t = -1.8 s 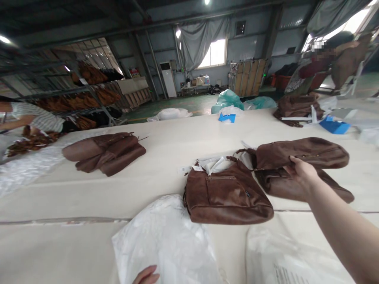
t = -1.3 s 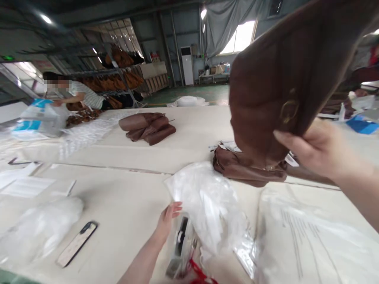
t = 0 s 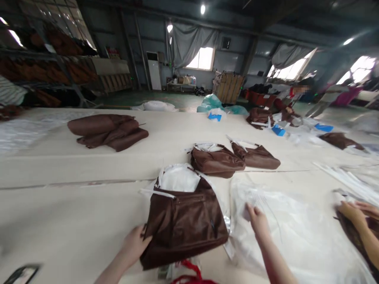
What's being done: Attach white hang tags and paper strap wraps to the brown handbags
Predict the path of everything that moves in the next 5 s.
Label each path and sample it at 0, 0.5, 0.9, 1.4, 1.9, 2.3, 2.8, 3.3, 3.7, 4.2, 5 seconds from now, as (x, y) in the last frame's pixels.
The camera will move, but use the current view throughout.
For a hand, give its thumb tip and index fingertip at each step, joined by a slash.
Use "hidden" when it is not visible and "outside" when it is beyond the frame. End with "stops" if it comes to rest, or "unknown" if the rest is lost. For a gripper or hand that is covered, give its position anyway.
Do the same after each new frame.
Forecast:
brown leather handbag: (185, 221) (170, 225) (170, 225) (170, 208) (175, 203) (172, 206) (162, 204) (167, 200) stops
white hang tag: (246, 212) (190, 224) (159, 244) (132, 209) (140, 196) (147, 190) (145, 194) (142, 198) (139, 201) (135, 205) (145, 195)
left hand: (152, 234)/(152, 229) (183, 215)/(189, 218) (147, 209)/(156, 209) (128, 202)/(136, 205) (138, 195)/(142, 201) (146, 191)/(148, 193) (148, 182)/(152, 182) (151, 178)/(152, 183) (152, 179)/(156, 182) (147, 184)/(149, 183) (153, 176)/(156, 177)
right hand: (246, 206)/(244, 217) (187, 216)/(185, 223) (157, 240)/(160, 256) (151, 201)/(152, 204) (151, 188)/(155, 192) (152, 181)/(156, 182) (155, 176)/(156, 178) (157, 176)/(154, 179) (158, 177)/(154, 179) (159, 175)/(160, 179) (158, 173)/(159, 175)

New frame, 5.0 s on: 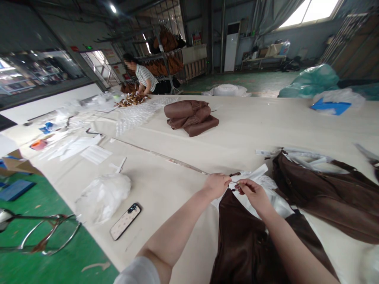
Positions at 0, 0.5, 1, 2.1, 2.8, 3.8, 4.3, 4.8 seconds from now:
brown leather handbag: (261, 245) (260, 243) (267, 247) (267, 247) (267, 247) (267, 247) (274, 271) outside
white hang tag: (217, 201) (224, 201) (236, 205) (238, 205) (239, 197) (250, 219) (233, 213) (221, 190)
left hand: (229, 182)/(231, 184) (228, 182)/(227, 179) (231, 196)/(231, 201) (237, 198)/(236, 205) (237, 185)/(236, 190) (218, 176)/(220, 178) (235, 223)/(225, 216) (250, 224)/(243, 210)
right hand: (239, 184)/(237, 185) (238, 185)/(236, 185) (236, 200)/(232, 200) (243, 200)/(240, 202) (242, 204)/(238, 192) (270, 235)/(259, 225) (331, 281)/(332, 282) outside

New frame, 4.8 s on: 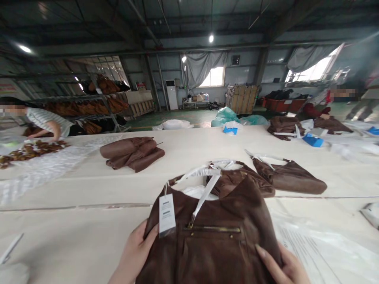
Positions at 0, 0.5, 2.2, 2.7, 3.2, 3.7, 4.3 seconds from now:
brown leather handbag: (210, 241) (243, 177) (241, 180) stops
brown leather handbag: (290, 177) (290, 177) (296, 178) (273, 171) (206, 149) (171, 227) (184, 242)
white hang tag: (167, 215) (207, 165) (207, 165) hidden hidden hidden hidden
left hand: (162, 222)/(164, 216) (222, 203)/(218, 194) unknown
right hand: (265, 238)/(260, 231) (243, 178)/(244, 174) (284, 186)/(282, 186) unknown

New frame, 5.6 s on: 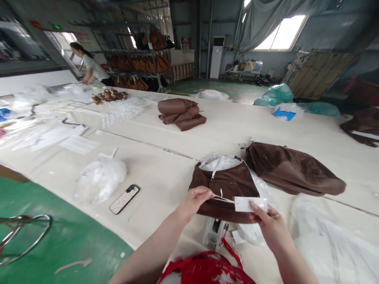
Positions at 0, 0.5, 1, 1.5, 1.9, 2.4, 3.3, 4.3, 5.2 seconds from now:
brown leather handbag: (225, 188) (217, 185) (217, 181) (212, 173) (211, 172) (212, 174) (214, 172) (210, 169) (210, 169)
white hang tag: (250, 204) (166, 170) (181, 171) (181, 169) (181, 167) (181, 165) hidden (184, 166) (183, 166)
left hand: (212, 192)/(214, 197) (169, 159)/(171, 165) (182, 164)/(183, 167) (189, 163)/(190, 165) (190, 163)/(191, 163) (186, 158)/(188, 160) (190, 162)/(192, 162) (188, 165)/(189, 164) (186, 165)/(186, 165)
right hand: (252, 206)/(253, 210) (204, 167)/(203, 170) (196, 172)/(195, 171) (194, 167)/(194, 162) (195, 162)/(194, 162) (196, 162)/(195, 163) (194, 163)/(192, 165) (197, 157)/(198, 160) (194, 161)/(194, 166)

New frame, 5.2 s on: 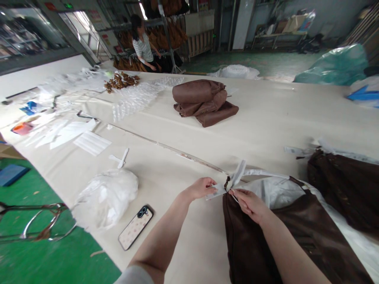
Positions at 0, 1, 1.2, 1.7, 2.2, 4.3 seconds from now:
brown leather handbag: (287, 241) (287, 241) (287, 241) (284, 238) (283, 238) outside
white hang tag: (214, 192) (233, 183) (234, 180) hidden hidden hidden
left hand: (219, 192)/(217, 188) (229, 182)/(227, 184) (229, 180)/(225, 180) unknown
right hand: (233, 190)/(231, 195) (242, 186)/(238, 179) (235, 184)/(234, 178) (235, 169)/(236, 174) (238, 166)/(235, 171) outside

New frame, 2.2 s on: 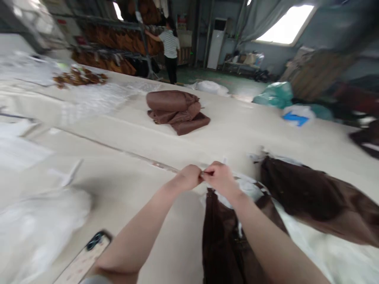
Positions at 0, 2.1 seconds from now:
brown leather handbag: (240, 237) (377, 224)
left hand: (201, 179)/(200, 182) outside
right hand: (206, 173)/(204, 178) outside

